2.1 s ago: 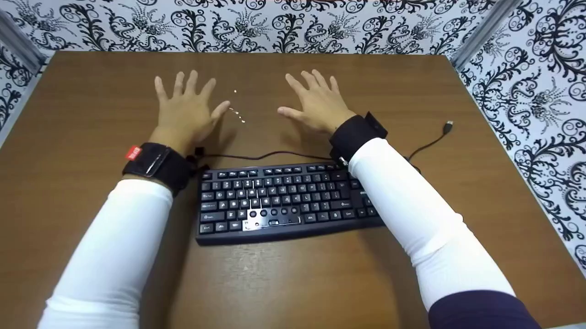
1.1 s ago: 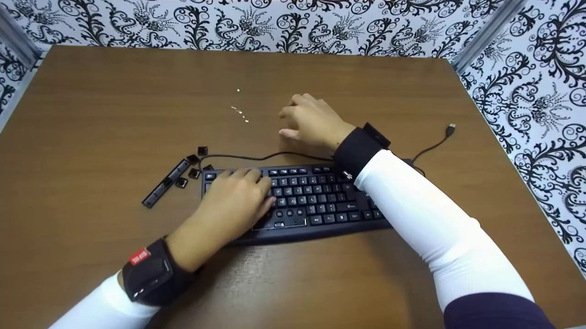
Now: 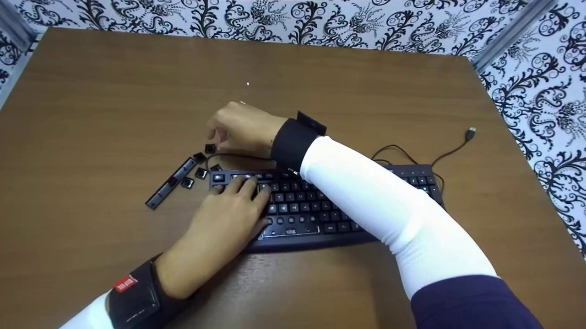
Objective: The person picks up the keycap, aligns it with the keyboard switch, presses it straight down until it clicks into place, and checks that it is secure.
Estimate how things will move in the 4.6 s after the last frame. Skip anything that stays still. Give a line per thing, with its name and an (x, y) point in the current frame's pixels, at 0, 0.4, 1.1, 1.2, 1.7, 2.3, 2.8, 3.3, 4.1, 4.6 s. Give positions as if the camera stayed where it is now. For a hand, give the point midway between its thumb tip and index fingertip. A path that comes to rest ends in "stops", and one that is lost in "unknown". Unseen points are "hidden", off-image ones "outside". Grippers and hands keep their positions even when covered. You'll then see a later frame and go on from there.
small black keycap: (210, 148) (206, 149) (211, 146) (214, 144) (247, 140) (263, 142) (261, 142) (266, 142) (280, 141) (285, 140)
right hand: (214, 145) (204, 147) (218, 148) (222, 145) (251, 140) (267, 142) (260, 149) (268, 147) (282, 144) (289, 144)

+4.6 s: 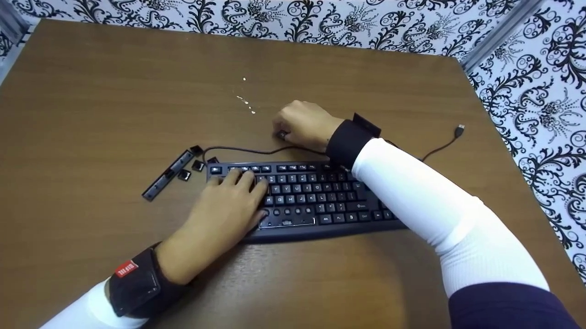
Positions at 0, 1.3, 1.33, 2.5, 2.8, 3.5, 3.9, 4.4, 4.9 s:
small black keycap: (282, 134) (284, 136) (284, 136) (295, 186) (298, 198) (299, 212) stops
right hand: (286, 138) (285, 141) (285, 142) (292, 191) (294, 203) (299, 213) stops

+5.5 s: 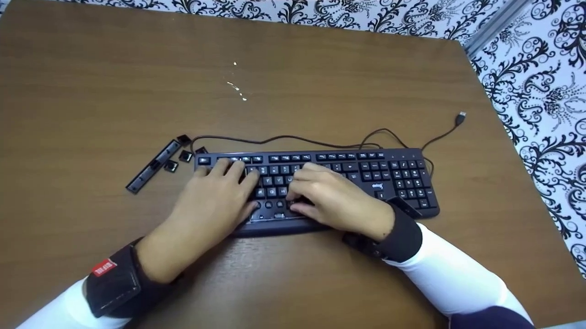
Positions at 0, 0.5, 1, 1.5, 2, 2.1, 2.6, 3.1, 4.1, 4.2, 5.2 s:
small black keycap: (183, 140) (183, 140) (183, 140) (183, 140) (183, 140) (183, 140) (183, 140) (183, 139) (195, 129) (198, 129) (267, 147)
right hand: (292, 208) (292, 209) (293, 210) (294, 209) (275, 166) (263, 155) (206, 147) (189, 146) (200, 134) (202, 133) (266, 151)

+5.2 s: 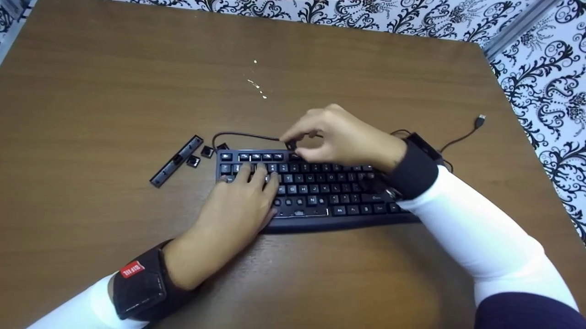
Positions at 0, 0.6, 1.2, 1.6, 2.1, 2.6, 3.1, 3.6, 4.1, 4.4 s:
small black keycap: (291, 144) (322, 176) (333, 178) (335, 181) (337, 182) (337, 184) (308, 197) (303, 200) stops
right hand: (289, 149) (321, 181) (333, 182) (337, 186) (337, 184) (337, 187) (307, 201) (301, 203) stops

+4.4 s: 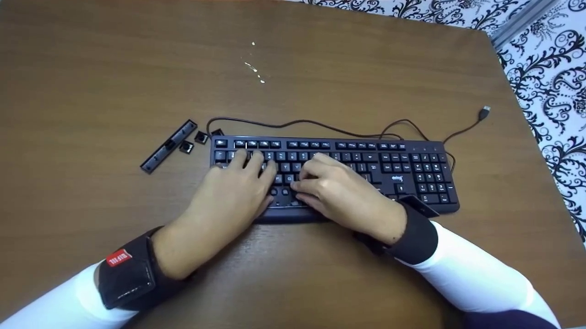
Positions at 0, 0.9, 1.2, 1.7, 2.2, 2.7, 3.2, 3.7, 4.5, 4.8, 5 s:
small black keycap: (186, 147) (186, 147) (186, 147) hidden hidden hidden (208, 131) (240, 148) (234, 150) stops
left hand: (275, 184) (275, 184) (275, 184) (227, 133) (193, 141) (193, 145) (209, 136) (245, 151) (232, 151) (234, 149) (238, 151)
right hand: (295, 194) (297, 196) (308, 183) (318, 184) stops

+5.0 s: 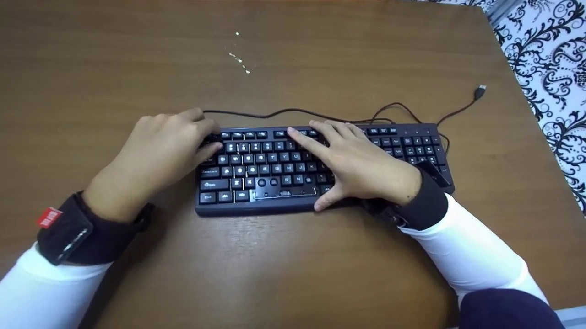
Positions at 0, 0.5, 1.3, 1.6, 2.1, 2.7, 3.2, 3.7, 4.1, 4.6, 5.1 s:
small black keycap: (215, 139) (222, 145) (225, 146) (276, 164) hidden hidden hidden hidden hidden hidden (311, 178)
left hand: (221, 143) (224, 146) (233, 150) (281, 165) (306, 178) (308, 178) (311, 181) (310, 180) (313, 172) (310, 173) (244, 137)

